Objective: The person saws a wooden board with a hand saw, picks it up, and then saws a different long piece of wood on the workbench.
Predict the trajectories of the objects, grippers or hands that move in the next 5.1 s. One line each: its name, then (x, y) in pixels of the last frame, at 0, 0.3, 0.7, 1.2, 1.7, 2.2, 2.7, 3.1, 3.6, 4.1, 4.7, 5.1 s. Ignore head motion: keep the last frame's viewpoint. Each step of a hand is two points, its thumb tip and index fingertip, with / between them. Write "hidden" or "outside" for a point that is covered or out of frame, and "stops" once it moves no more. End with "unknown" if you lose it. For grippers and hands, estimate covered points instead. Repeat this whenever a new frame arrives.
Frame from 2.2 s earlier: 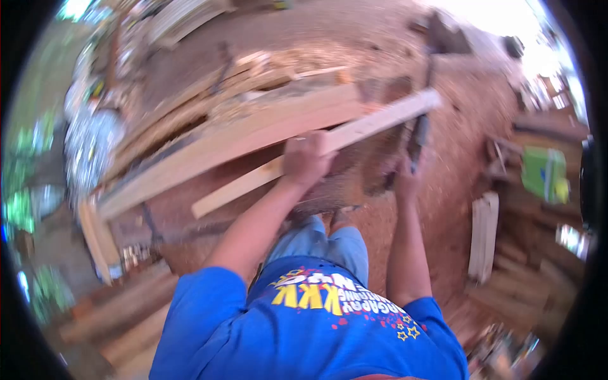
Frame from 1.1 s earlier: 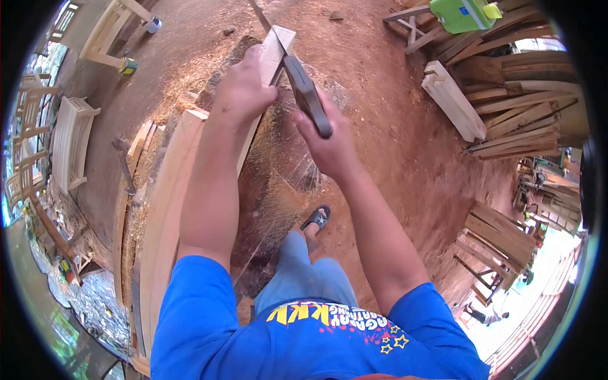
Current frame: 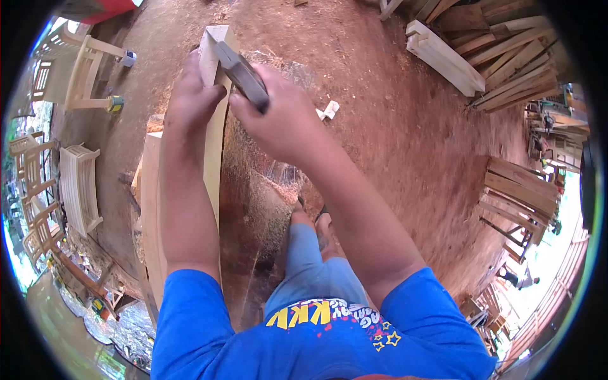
long pale wooden board: (213, 152) (213, 154) (214, 146) (213, 145) (213, 152) (213, 152) (213, 145) (212, 151) (214, 148) (215, 149) (217, 156) (218, 165)
hand saw: (226, 57) (329, 203) (226, 54) (310, 162) (324, 186) (229, 58) (269, 105) (309, 164) (227, 52) (292, 132) (323, 180) (249, 62)
left hand: (226, 83)/(208, 48) (220, 86)/(193, 55) (222, 85)/(205, 51) (218, 90)/(197, 56) (218, 86)/(194, 52) (219, 90)/(205, 52) (217, 89)/(197, 58) (220, 85)/(201, 52) (219, 87)/(198, 50) (217, 89)/(195, 56) (230, 90)/(207, 51) (228, 87)/(214, 52)
right hand: (240, 102)/(251, 77) (355, 272)/(367, 231) (243, 99)/(246, 76) (339, 220)/(338, 179) (354, 258)/(359, 214) (257, 117)/(252, 74) (299, 166)/(296, 123) (338, 234)/(342, 187) (256, 113)/(254, 75) (325, 196)/(322, 152) (357, 254)/(364, 212) (269, 127)/(272, 84)

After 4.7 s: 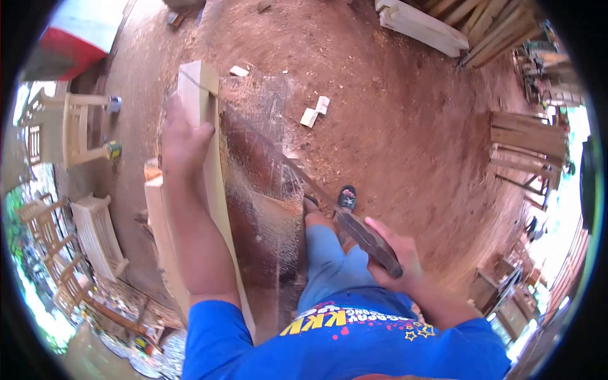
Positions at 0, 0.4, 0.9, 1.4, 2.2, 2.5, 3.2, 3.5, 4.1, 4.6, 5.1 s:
long pale wooden board: (214, 190) (217, 196) (215, 191) (214, 188) (215, 188) (213, 188) (214, 189) (214, 187) (215, 194) (220, 244) (222, 254)
hand saw: (318, 190) (212, 99) (234, 113) (326, 197) (269, 146) (268, 148) (299, 170) (253, 126) (406, 108) (403, 111) (388, 38)
left hand: (207, 125)/(176, 92) (206, 122)/(183, 91) (207, 125)/(182, 96) (204, 124)/(174, 95) (200, 125)/(171, 91) (201, 126)/(186, 73) (203, 124)/(188, 72) (204, 124)/(186, 71) (202, 121)/(167, 95) (223, 167)/(197, 148) (225, 282)/(216, 281)
right hand: (368, 254)/(365, 213) (249, 156)/(243, 112) (288, 170)/(275, 129) (372, 255)/(367, 217) (317, 197)/(306, 156) (319, 210)/(308, 165) (352, 230)/(346, 190) (314, 189)/(299, 146) (422, 178)/(425, 152) (429, 127)/(424, 117) (405, 52)/(400, 45)

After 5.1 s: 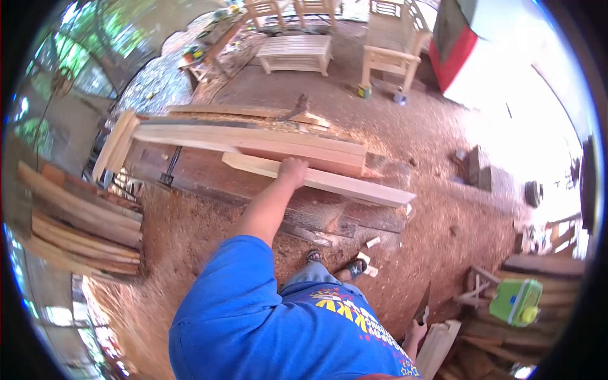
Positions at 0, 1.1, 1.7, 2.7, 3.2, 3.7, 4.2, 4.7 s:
long pale wooden board: (318, 180) (321, 200) (366, 203) (361, 185) (393, 199) (406, 207) (378, 183) (365, 184)
hand saw: (423, 306) (407, 312) (444, 320) (490, 272) (487, 207) (500, 178) (498, 173) (485, 182)
left hand: (300, 175)/(301, 169) (260, 237)/(246, 228) (340, 261)/(322, 254) (372, 180)/(357, 173) (396, 205)/(387, 199) (409, 216)/(397, 209) (384, 186)/(371, 179) (367, 193)/(352, 188)
right hand: (413, 317)/(418, 315) (405, 322)/(409, 322) (446, 333)/(447, 332) (494, 285)/(495, 283) (499, 217)/(499, 216) (506, 180)/(508, 181) (504, 177)/(506, 177) (495, 183)/(497, 184)

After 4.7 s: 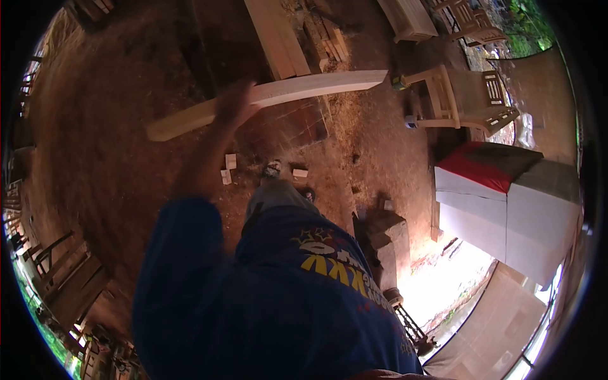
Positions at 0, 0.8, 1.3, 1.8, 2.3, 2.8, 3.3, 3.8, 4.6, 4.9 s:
long pale wooden board: (266, 94) (272, 92) (282, 91) (292, 91) (283, 91) (291, 92) (293, 91) (284, 90) (290, 91) (291, 91)
hand saw: (363, 242) (413, 198) (433, 133) (269, 122) (249, 134) (252, 135) (257, 130) (237, 134) (233, 139) (226, 132)
left hand: (258, 103)/(252, 83) (248, 105)/(237, 88) (176, 84)/(175, 89) (187, 83)/(190, 90) (180, 93)/(187, 90) (188, 90)/(188, 88) (186, 89)/(186, 87) stops
right hand: (367, 256)/(368, 259) (415, 216)/(410, 222) (421, 205)/(412, 217) (302, 185)/(307, 157) (276, 182)/(282, 153) (275, 176)/(281, 149) (283, 171)/(286, 148) (263, 179)/(268, 148) (276, 199)/(279, 166) (267, 193)/(271, 161)

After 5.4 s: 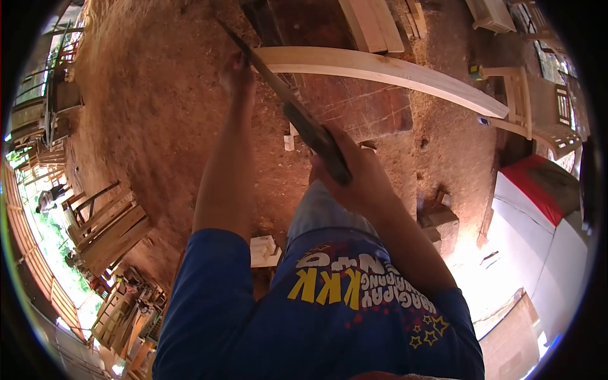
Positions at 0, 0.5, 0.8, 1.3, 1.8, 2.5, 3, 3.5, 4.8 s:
long pale wooden board: (378, 67) (379, 68) (380, 68) (385, 71) (385, 72) (392, 72) (394, 71) (395, 72) (399, 73)
hand saw: (283, 97) (282, 91) (311, 123) (269, 74) (295, 98) (296, 82) (349, 146) (293, 76) (276, 50)
left hand: (244, 54)/(246, 53) (244, 53)/(246, 53) (244, 51)/(246, 52) (244, 52)/(246, 52) (249, 53)/(252, 55) (255, 40)/(256, 40) stops
right hand: (318, 165)/(329, 125) (317, 159)/(325, 123) (350, 202)/(361, 163) (295, 127)/(306, 92) (330, 170)/(339, 131) (327, 150)/(338, 115) (387, 235)/(399, 195) (317, 125)/(323, 95) (301, 100)/(307, 74)

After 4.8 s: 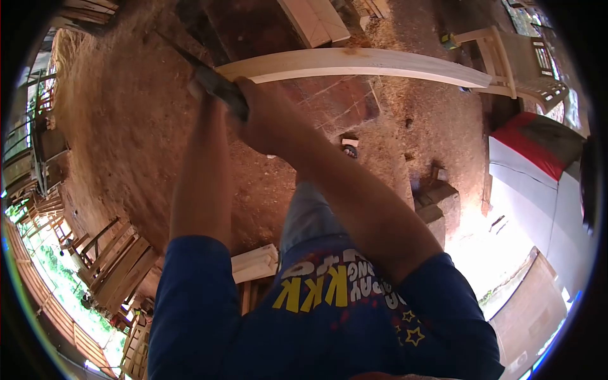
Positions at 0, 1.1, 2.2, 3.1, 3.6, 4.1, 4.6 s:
long pale wooden board: (353, 61) (350, 61) (353, 62) (343, 61) (344, 60) (344, 61) (353, 76)
hand saw: (207, 76) (278, 133) (289, 140) (311, 159) (203, 80) (323, 171) (209, 107)
left hand: (201, 64)/(204, 61) (203, 65)/(206, 60) (202, 64)/(207, 60) (203, 63)/(207, 59) (204, 61)/(207, 56) (207, 64)/(210, 60) (205, 79)/(209, 75)
right hand: (242, 118)/(244, 90) (326, 198)/(327, 162) (339, 207)/(339, 171) (329, 207)/(330, 174) (209, 101)/(212, 75) (353, 224)/(350, 192) (241, 155)/(243, 115)

